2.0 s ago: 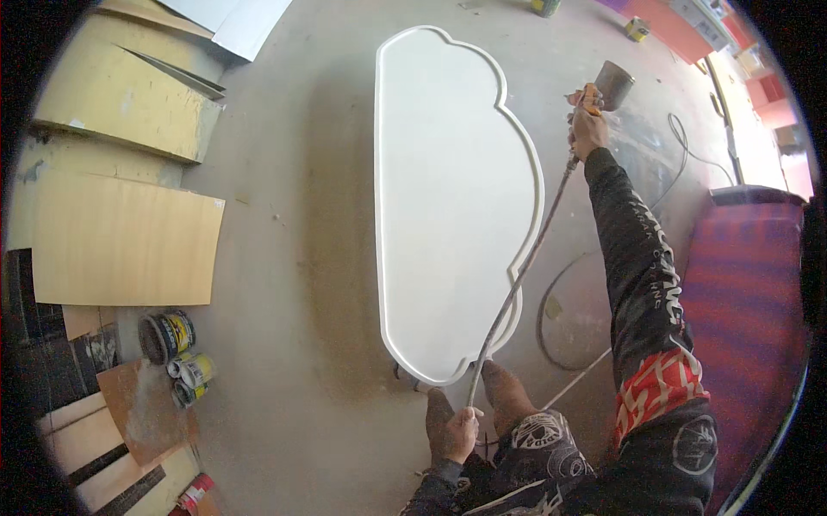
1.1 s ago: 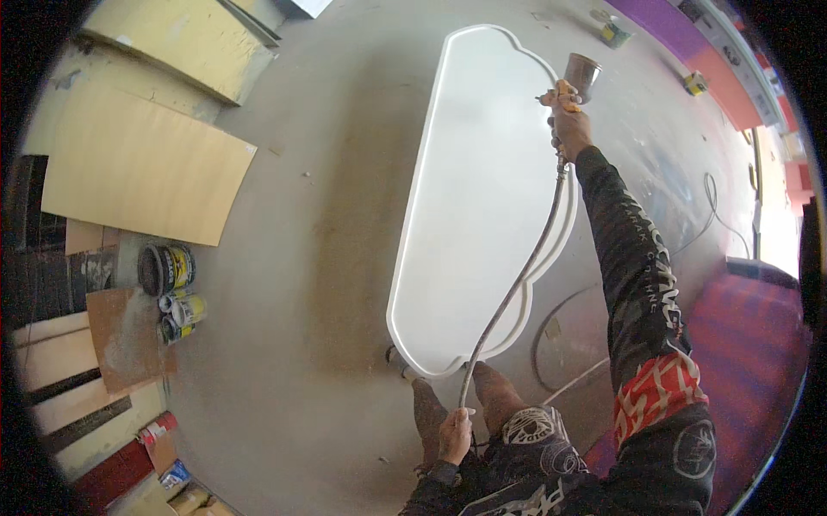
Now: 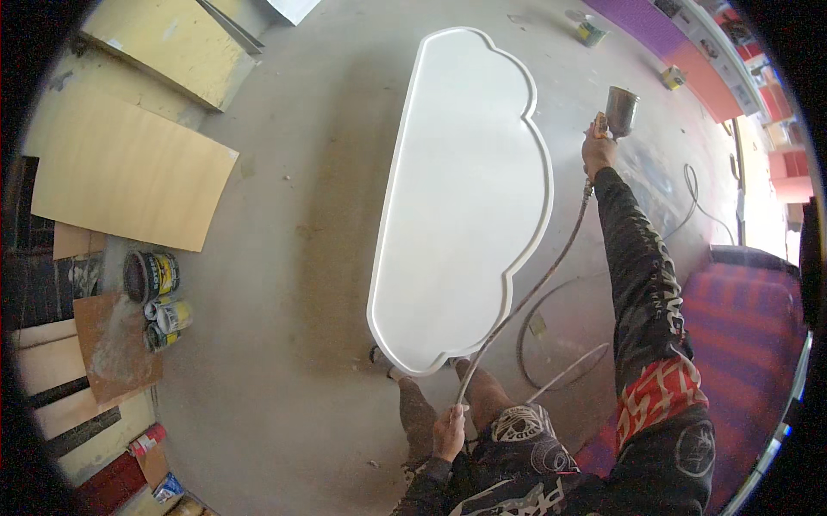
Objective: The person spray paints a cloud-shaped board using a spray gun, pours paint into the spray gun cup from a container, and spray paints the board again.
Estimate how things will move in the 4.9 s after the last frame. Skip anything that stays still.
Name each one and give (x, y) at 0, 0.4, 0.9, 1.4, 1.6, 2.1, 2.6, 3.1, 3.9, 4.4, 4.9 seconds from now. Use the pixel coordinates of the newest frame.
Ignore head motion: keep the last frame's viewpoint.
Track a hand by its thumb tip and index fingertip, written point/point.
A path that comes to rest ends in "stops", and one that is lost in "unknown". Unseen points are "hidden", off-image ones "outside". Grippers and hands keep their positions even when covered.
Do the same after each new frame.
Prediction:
orange spray gun with metal cup: (609, 123) (583, 101) (530, 92) (603, 132) (609, 135) (527, 115) (579, 129) (568, 149) (570, 146) (601, 187) (515, 178)
long grey air hose: (532, 294) (525, 290) (505, 286) (511, 313) (513, 315) (497, 309) (502, 319) (496, 313) (497, 310) (505, 339) (471, 331)
left hand: (457, 408)/(465, 411) (463, 408)/(471, 412) (434, 409)/(445, 414) (415, 417)/(427, 422) (420, 413)/(431, 420) (413, 417)/(424, 424) (401, 425)/(411, 429) (410, 417)/(421, 421) (410, 409)/(420, 414) (423, 430)/(433, 432) (429, 434)/(435, 435)
right hand: (587, 124)/(591, 134) (563, 105)/(565, 115) (520, 99)/(522, 111) (580, 135)/(582, 143) (589, 138)/(597, 145) (519, 127)/(522, 140) (558, 133)/(555, 144) (552, 154)/(553, 153) (550, 154)/(551, 167) (577, 190)/(584, 185) (505, 195)/(507, 207)

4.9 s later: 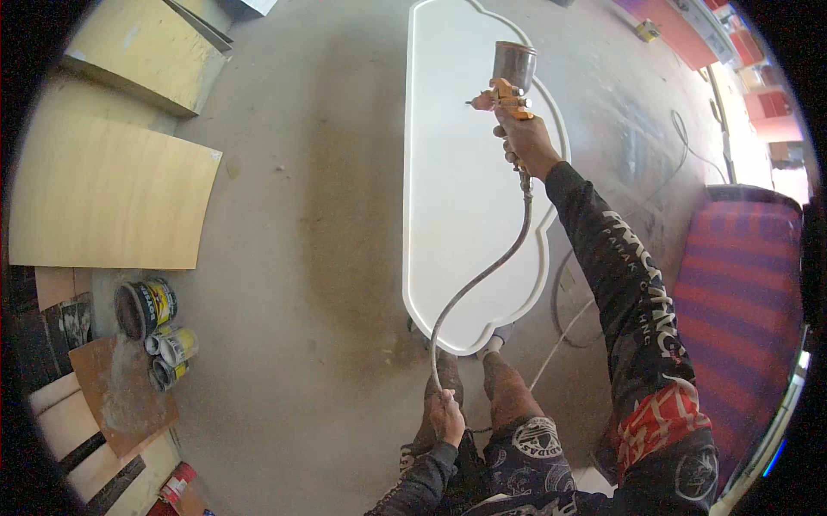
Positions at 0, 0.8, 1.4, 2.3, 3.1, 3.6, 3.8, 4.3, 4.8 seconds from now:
orange spray gun with metal cup: (509, 95) (602, 132) (523, 102) (589, 123) (496, 88) (553, 110) (580, 122) (538, 126) (489, 113)
long grey air hose: (481, 276) (533, 305) (469, 274) (513, 285) (465, 264) (501, 274) (509, 280) (472, 290) (441, 284)
left hand: (444, 393)/(450, 396) (456, 409)/(464, 411) (429, 378)/(436, 387) (441, 387)/(446, 387) (440, 381)/(443, 383) (435, 378)/(437, 375) (434, 377)/(439, 374) (409, 386)/(420, 386) (398, 385)/(406, 387)
right hand: (500, 111)/(504, 126) (585, 141)/(587, 145) (510, 122)/(511, 138) (568, 129)/(572, 133) (487, 104)/(489, 115) (537, 121)/(536, 131) (560, 126)/(560, 129) (519, 139)/(521, 152) (480, 130)/(480, 143)

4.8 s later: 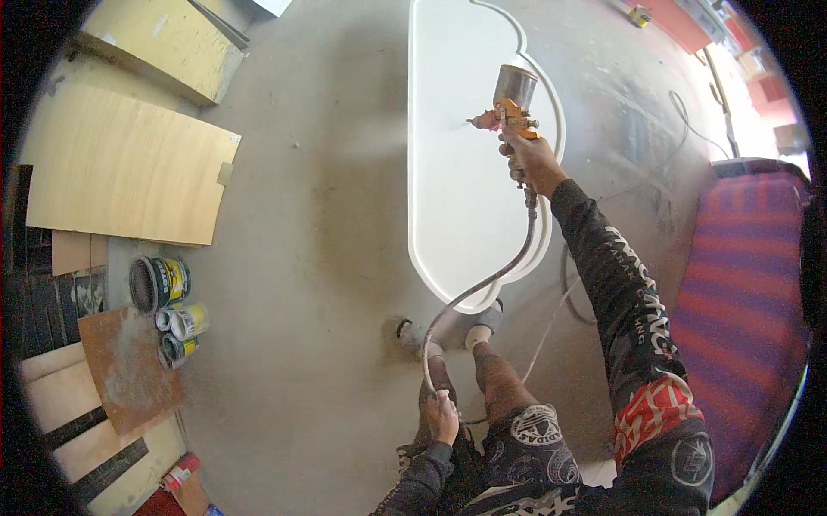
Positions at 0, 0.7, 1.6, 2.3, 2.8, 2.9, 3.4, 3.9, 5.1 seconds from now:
orange spray gun with metal cup: (512, 114) (602, 147) (548, 141) (581, 161) (523, 170) (524, 172) (585, 161) (581, 201) (611, 204)
long grey air hose: (476, 288) (515, 308) (493, 302) (500, 307) (462, 318) (464, 318) (510, 310) (490, 329) (503, 335)
left hand: (441, 392)/(448, 394) (443, 395)/(450, 401) (436, 387)/(438, 394) (439, 387)/(437, 394) (414, 396)/(414, 402) (411, 395)/(411, 402) (440, 383)/(441, 387) (430, 394)/(429, 396) (439, 399)/(439, 403)
right hand: (505, 131)/(506, 143) (581, 160)/(586, 167) (538, 160)/(537, 173) (565, 179)/(569, 186) (516, 197)/(515, 207) (517, 197)/(516, 204) (571, 179)/(570, 186) (560, 220)/(564, 226) (591, 215)/(596, 220)

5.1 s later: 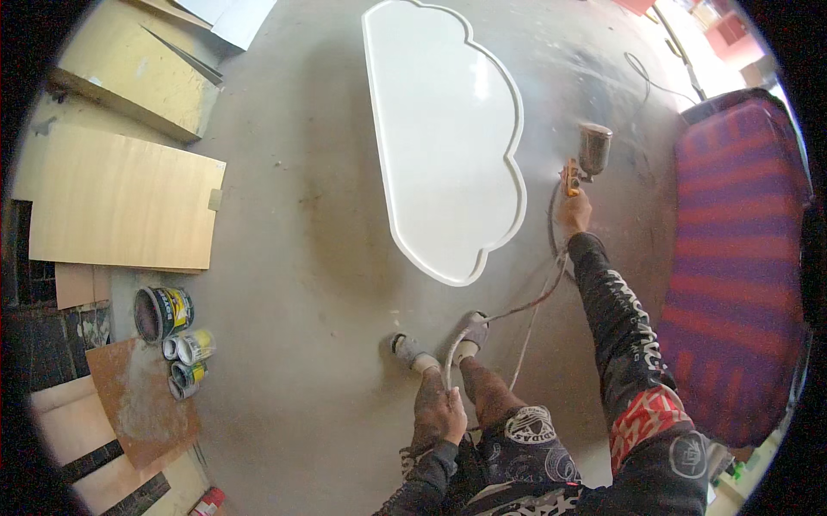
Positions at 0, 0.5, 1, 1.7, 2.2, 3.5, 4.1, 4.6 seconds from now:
orange spray gun with metal cup: (579, 170) (496, 188) (544, 183) (522, 210) (523, 210) (493, 225) (561, 222) (481, 246)
long grey air hose: (504, 315) (446, 327) (470, 324) (448, 333) (460, 336) (441, 344) (465, 343) (434, 355)
left hand: (455, 390)/(456, 395) (424, 399)/(425, 405) (429, 396)/(432, 406) (415, 396)/(415, 403) (411, 397)/(409, 402) (412, 409)/(409, 413) (431, 410)/(423, 410) (417, 418)/(412, 421)
right hand: (562, 184)/(568, 189) (485, 211)/(484, 224) (526, 204)/(526, 214) (508, 235)/(510, 240) (518, 238)/(515, 243) (489, 256)/(487, 262) (543, 242)/(546, 250) (475, 277)/(475, 282)

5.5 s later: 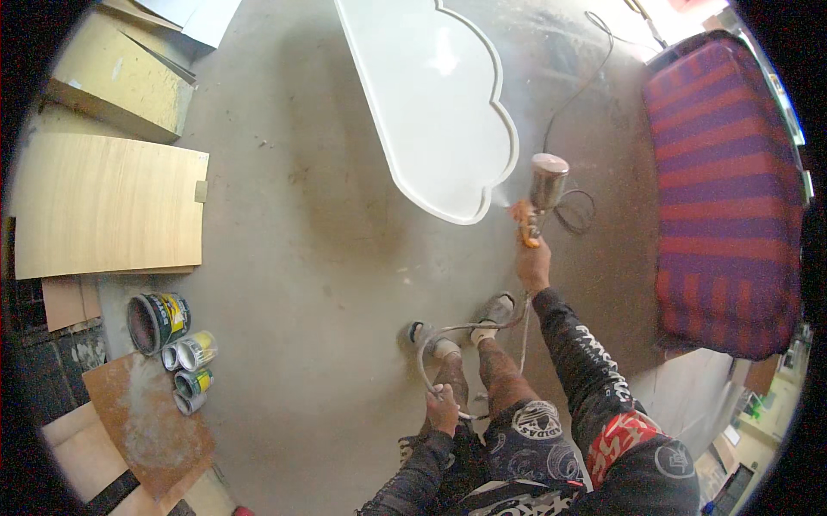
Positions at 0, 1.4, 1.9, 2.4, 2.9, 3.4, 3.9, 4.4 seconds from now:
orange spray gun with metal cup: (534, 206) (484, 252) (518, 239) (534, 288) (463, 334) (514, 343) (647, 300) (641, 261)
long grey air hose: (465, 326) (430, 353) (434, 342) (414, 341) (336, 366) (380, 338) (497, 322) (504, 309)
left hand: (448, 386)/(445, 390) (428, 401)/(420, 405) (419, 396)/(413, 397) (414, 400)/(407, 397) (274, 413)/(270, 406) (285, 351)/(276, 341) (428, 350)/(422, 346) (445, 337)/(437, 335)
right hand: (521, 236)/(524, 235) (478, 284)/(482, 281) (503, 274)/(503, 267) (513, 322)/(517, 312) (452, 387)/(446, 362) (505, 386)/(501, 370) (625, 330)/(622, 320) (631, 293)/(628, 290)

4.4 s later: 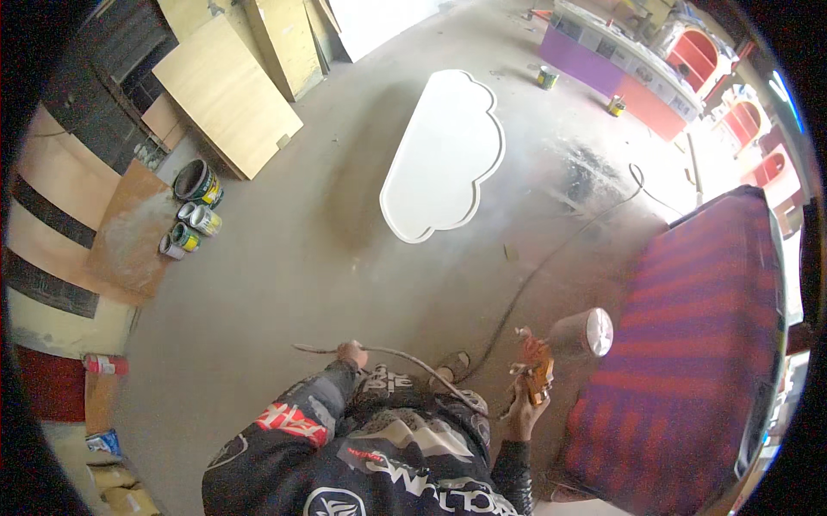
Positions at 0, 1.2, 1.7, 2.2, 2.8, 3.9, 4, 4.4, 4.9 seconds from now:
orange spray gun with metal cup: (548, 355) (703, 193) (692, 146) (594, 150) (574, 167) (572, 173) (569, 172) (566, 169) (562, 172)
long grey air hose: (424, 366) (560, 316) (563, 284) (546, 311) (545, 298) (504, 257) (514, 257) stops
left hand: (363, 353)/(359, 349) (458, 319)/(449, 314) (466, 320)/(456, 319) (471, 349)/(463, 358) (493, 337)/(483, 335) (510, 195)/(504, 197) (538, 175)/(534, 172) (599, 187)/(598, 179) (593, 190)/(596, 180)
right hand: (524, 380)/(523, 378) (691, 226)/(685, 228) (684, 171)/(677, 171) (607, 176)/(601, 168) (592, 194)/(583, 191) (588, 199)/(581, 201) (585, 204)/(578, 204) (585, 216)/(588, 219) (584, 221)/(587, 224)

